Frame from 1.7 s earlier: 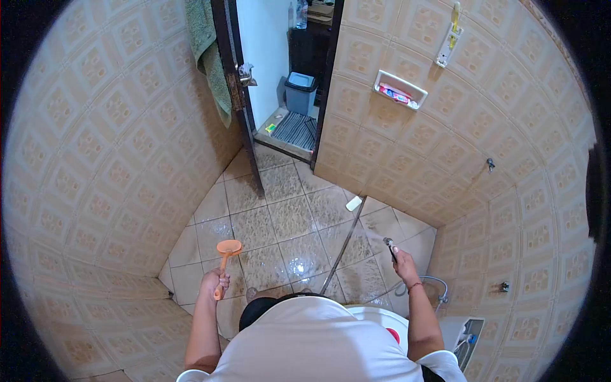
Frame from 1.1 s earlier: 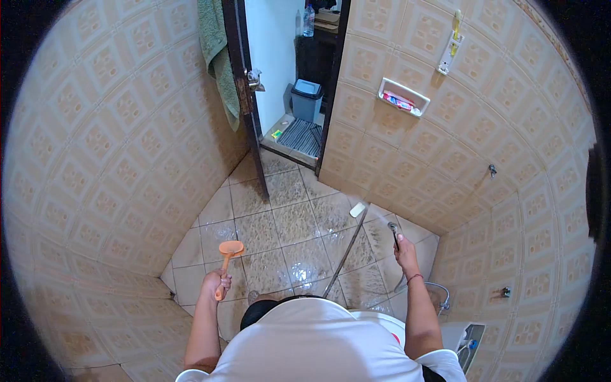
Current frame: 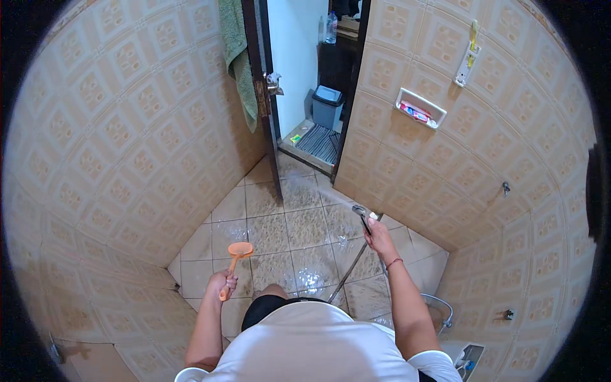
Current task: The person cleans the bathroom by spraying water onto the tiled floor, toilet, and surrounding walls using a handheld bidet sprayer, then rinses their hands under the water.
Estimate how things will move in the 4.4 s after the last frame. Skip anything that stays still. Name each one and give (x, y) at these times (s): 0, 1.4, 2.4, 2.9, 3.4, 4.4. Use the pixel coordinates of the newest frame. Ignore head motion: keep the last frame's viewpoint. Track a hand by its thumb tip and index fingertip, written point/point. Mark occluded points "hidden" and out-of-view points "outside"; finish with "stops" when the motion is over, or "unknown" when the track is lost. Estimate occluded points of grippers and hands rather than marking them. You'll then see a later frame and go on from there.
orange scrub brush: (235, 260) (343, 219) (365, 205) stops
chrome handheld bidet sprayer: (364, 218) (367, 211) (365, 232) (323, 225) (282, 207) (368, 166)
left hand: (228, 269)/(233, 276) (346, 212)/(347, 215) (369, 186)/(371, 184) (305, 222)/(308, 222) (259, 213)/(264, 214) (285, 121)/(271, 107)
right hand: (370, 219)/(362, 226) (369, 209)/(365, 216) (366, 233)/(368, 239) (326, 225)/(329, 230) (287, 209)/(292, 215) (377, 170)/(381, 172)

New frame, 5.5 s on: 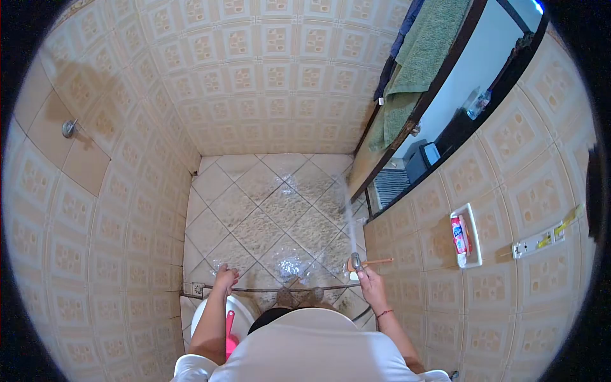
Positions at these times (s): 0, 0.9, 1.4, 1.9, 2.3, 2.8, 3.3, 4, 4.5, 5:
chrome handheld bidet sprayer: (358, 265) (361, 270) (393, 269) (411, 266) (413, 275) (395, 293) (384, 303) (392, 306) (376, 314) (372, 296)
left hand: (236, 271)/(225, 264) (223, 289)/(215, 283) (232, 310)/(220, 305) (240, 327)/(230, 323) (250, 327)/(239, 322) (243, 323)/(232, 318) (240, 322)/(230, 316) (241, 319)/(231, 314) (242, 317)/(232, 312) (231, 329)/(222, 325)
right hand: (358, 275)/(359, 277) (368, 276)/(363, 282) (405, 274)/(389, 280) (420, 271)/(406, 276) (418, 281)/(411, 287) (400, 296)/(395, 305) (388, 307)/(386, 317) (397, 309)/(392, 319) (381, 315)/(379, 326) (378, 292)/(382, 307)

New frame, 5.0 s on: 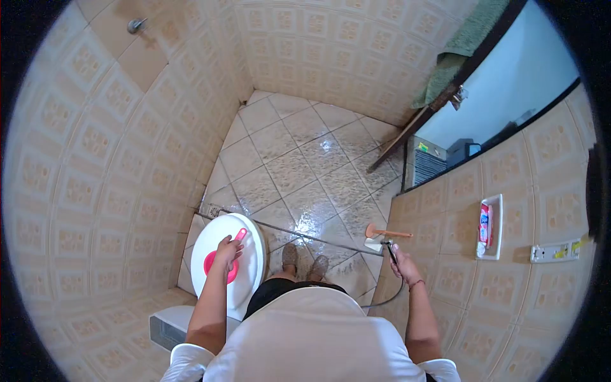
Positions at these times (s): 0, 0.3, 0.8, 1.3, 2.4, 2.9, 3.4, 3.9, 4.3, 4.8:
chrome handheld bidet sprayer: (390, 249) (370, 233) (370, 233) (399, 248) (420, 253) (430, 251) stops
left hand: (238, 241)/(230, 236) (227, 258)/(220, 253) (229, 272)/(222, 268) (241, 270)/(233, 265) (261, 248)/(251, 242) (265, 242)/(255, 236) stops
right hand: (397, 247)/(395, 265) (376, 228)/(375, 247) (375, 226)/(374, 245) (408, 244)/(400, 261) (426, 255)/(418, 266) (433, 256)/(427, 266) (436, 254)/(429, 264) (436, 253)/(429, 261) unknown

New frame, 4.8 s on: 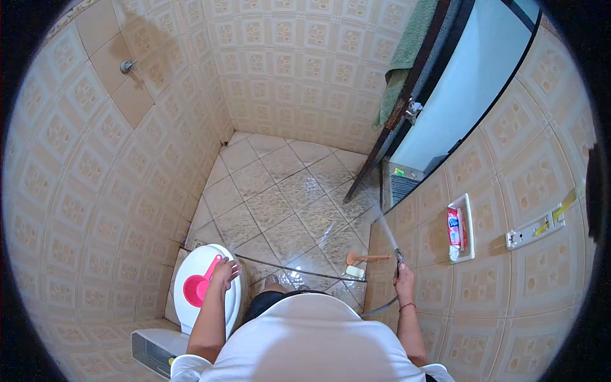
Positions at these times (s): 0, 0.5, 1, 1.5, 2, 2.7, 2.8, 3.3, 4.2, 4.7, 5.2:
chrome handheld bidet sprayer: (399, 260) (397, 262) (395, 261) (397, 261) (363, 274) (355, 267) (353, 267) (354, 248) (348, 249) (328, 254) (315, 267)
left hand: (235, 263)/(228, 258) (234, 262)/(227, 259) (232, 265)/(225, 262) (233, 266)/(227, 262) (232, 265)/(226, 261) (229, 269)/(222, 266) (230, 268)/(224, 266) (230, 265)/(225, 263) (227, 267)/(221, 264) stops
right hand: (403, 263)/(397, 274) (401, 265)/(394, 275) (398, 266)/(393, 276) (400, 267)/(394, 276) (370, 276)/(368, 286) (359, 270)/(363, 279) (358, 272)/(360, 279) (358, 254)/(362, 260) (350, 255)/(355, 258) (330, 258)/(337, 260) (319, 272)/(327, 269)

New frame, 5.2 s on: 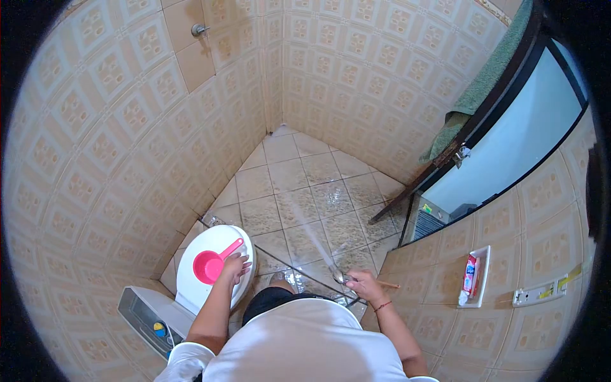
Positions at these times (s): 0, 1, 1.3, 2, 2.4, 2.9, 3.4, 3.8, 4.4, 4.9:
chrome handheld bidet sprayer: (342, 277) (348, 268) (346, 261) (358, 270) (353, 278) (359, 279) (371, 275) (376, 269) (368, 267) (371, 267)
left hand: (247, 258)/(241, 253) (242, 264)/(234, 261) (236, 268)/(233, 265) (242, 263)/(234, 260) (244, 260)/(237, 258) (244, 263)/(237, 260) (246, 261)/(239, 257) (244, 256)/(239, 252) stops
right hand: (345, 283)/(352, 281) (356, 269)/(353, 281) (355, 257)/(349, 272) (365, 267)/(364, 281) (360, 276)/(362, 288) (366, 276)/(365, 289) (380, 276)/(374, 287) (382, 272)/(376, 284) (375, 269)/(369, 278) (375, 268)/(370, 279)

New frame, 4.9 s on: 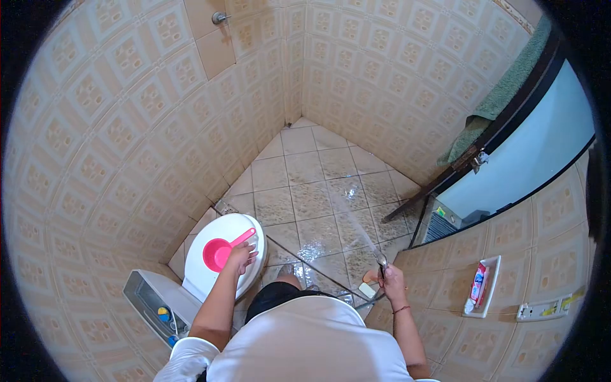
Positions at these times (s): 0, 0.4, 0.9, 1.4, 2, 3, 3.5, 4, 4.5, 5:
chrome handheld bidet sprayer: (383, 266) (392, 279) (411, 280) (403, 270) (363, 259) (322, 244) (317, 230) (347, 238) (342, 246) (328, 218)
left hand: (253, 247)/(249, 242) (258, 245)/(256, 242) (264, 243)/(263, 240) (262, 234)/(259, 230) (247, 217)/(244, 215) (237, 208)/(235, 206) (223, 217)/(220, 217) (234, 213)/(232, 212) (245, 208)/(244, 207) (234, 211)/(233, 211)
right hand: (387, 268)/(381, 279) (397, 283)/(392, 294) (413, 286)/(407, 294) (405, 278)/(400, 282) (360, 262)/(366, 265) (321, 247)/(330, 249) (321, 228)/(324, 240) (348, 242)/(348, 256) (347, 247)/(346, 260) (330, 223)/(332, 239)

